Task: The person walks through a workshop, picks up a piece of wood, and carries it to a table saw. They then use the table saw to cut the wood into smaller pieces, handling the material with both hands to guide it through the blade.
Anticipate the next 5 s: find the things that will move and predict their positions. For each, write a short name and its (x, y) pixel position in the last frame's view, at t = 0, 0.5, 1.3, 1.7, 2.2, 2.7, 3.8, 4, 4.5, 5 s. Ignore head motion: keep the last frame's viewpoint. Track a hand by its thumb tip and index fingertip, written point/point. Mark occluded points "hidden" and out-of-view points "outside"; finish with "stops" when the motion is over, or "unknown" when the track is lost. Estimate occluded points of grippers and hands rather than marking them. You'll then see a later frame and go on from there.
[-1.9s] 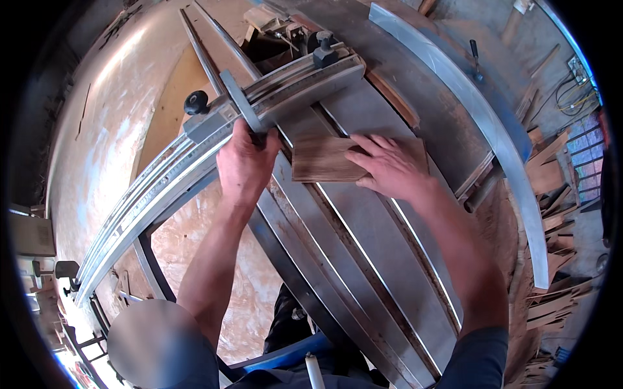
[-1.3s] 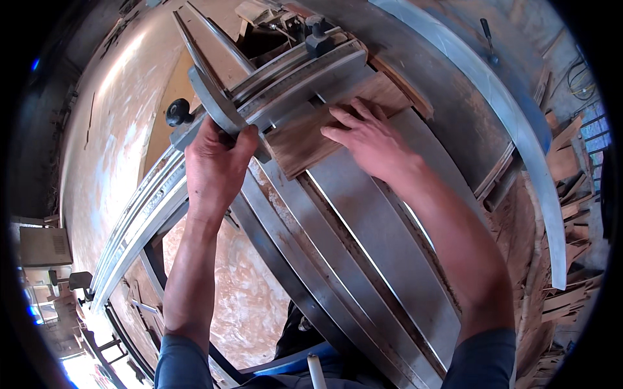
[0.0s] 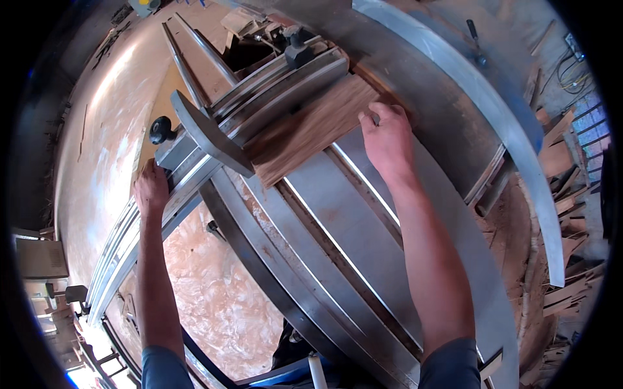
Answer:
metal sliding saw table with fence: (331, 224) (337, 222) (336, 226) (328, 228) (324, 227) (320, 225) (329, 219) (330, 218) (340, 215) (351, 216)
right hand: (358, 117)/(368, 110) (361, 112)/(371, 107) (326, 130)/(333, 136) (325, 131)/(328, 144) (325, 139)/(327, 141) (326, 140)/(324, 140) (320, 132)/(324, 134) (320, 130)/(325, 135) (324, 124)/(328, 144) (320, 126)/(327, 139)

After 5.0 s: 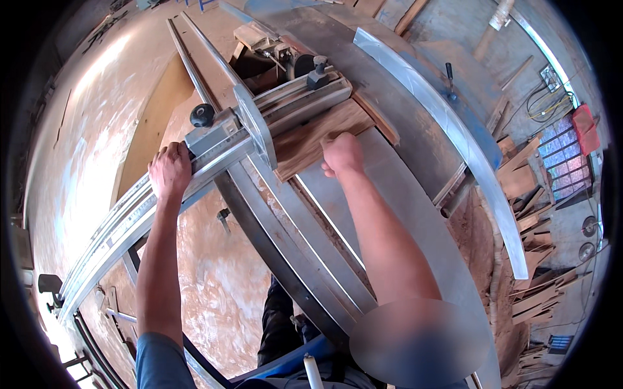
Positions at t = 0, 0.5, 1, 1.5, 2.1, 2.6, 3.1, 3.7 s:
notched wooden board: (319, 137) (334, 137) (370, 271) (216, 333) (203, 371) (431, 372) outside outside
grooved rectangular wooden board: (461, 358) (461, 358) (461, 358) (461, 358) (461, 358) (437, 351) outside outside
metal sliding saw table with fence: (333, 224) (339, 218) (391, 261) stops
left hand: (183, 143)/(180, 149) (187, 140)/(183, 147) (317, 307)/(313, 274) (226, 365)/(226, 352) outside outside/(410, 377) outside outside
right hand: (326, 139)/(329, 150) (332, 139)/(330, 141) (371, 310)/(371, 308) (324, 369)/(332, 365) (317, 359)/(327, 348) (442, 374)/(450, 368) outside outside

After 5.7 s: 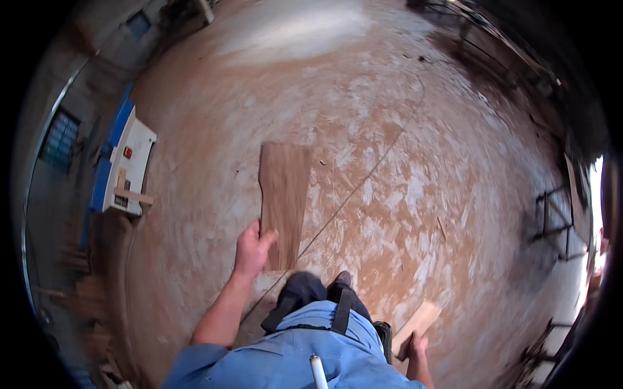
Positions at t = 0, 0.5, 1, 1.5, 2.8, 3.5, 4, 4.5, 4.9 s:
notched wooden board: (283, 204) (284, 69) (300, 20) outside outside outside outside outside outside
grooved rectangular wooden board: (416, 329) (442, 201) (407, 105) (399, 48) hidden outside outside outside outside
left hand: (273, 231)/(274, 225) (276, 69)/(285, 68) (297, 18)/(299, 21) outside outside outside outside outside outside
right hand: (416, 330)/(415, 334) (444, 197)/(445, 209) (408, 102)/(414, 110) (398, 44)/(403, 50) (387, 4)/(386, 6) outside outside outside outside

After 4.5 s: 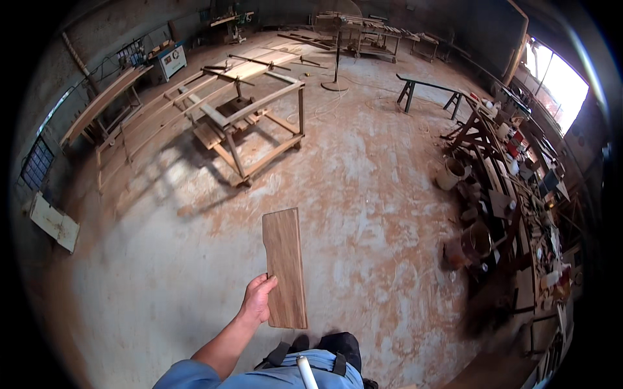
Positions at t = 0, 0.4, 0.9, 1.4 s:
notched wooden board: (285, 268) (304, 158) (314, 93) (304, 70)
grooved rectangular wooden board: (401, 372) (421, 291) (417, 178) (394, 121)
left hand: (273, 279)/(278, 276) (298, 158)/(301, 159) (316, 94)/(315, 95) (307, 70)/(303, 72)
right hand: (398, 388)/outside (423, 292)/(421, 292) (421, 177)/(419, 183) (394, 121)/(394, 123)

